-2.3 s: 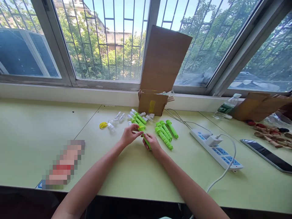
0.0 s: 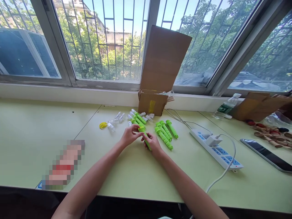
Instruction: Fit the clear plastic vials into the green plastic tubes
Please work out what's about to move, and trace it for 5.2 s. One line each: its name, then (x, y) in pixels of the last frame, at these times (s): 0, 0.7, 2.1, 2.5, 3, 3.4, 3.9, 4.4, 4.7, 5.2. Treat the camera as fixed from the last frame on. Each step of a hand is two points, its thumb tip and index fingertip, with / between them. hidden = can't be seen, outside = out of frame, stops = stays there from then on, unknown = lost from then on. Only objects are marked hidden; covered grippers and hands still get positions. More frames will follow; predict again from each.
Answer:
left hand: (144, 134)/(140, 129) (144, 135)/(141, 130) (144, 135)/(141, 130) (144, 135)/(141, 130) (144, 135)/(141, 130) (144, 135)/(141, 130) (144, 135)/(141, 130) (145, 136)/(141, 127) (146, 135)/(141, 127) (136, 125)/(135, 126)

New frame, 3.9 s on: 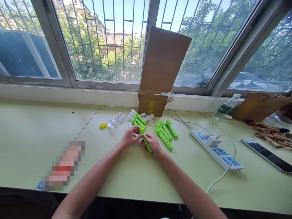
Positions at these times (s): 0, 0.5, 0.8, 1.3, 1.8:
left hand: (144, 136)/(141, 131) (145, 136)/(141, 128) (145, 136)/(141, 128) (135, 125)/(135, 126) (133, 125)/(133, 126)

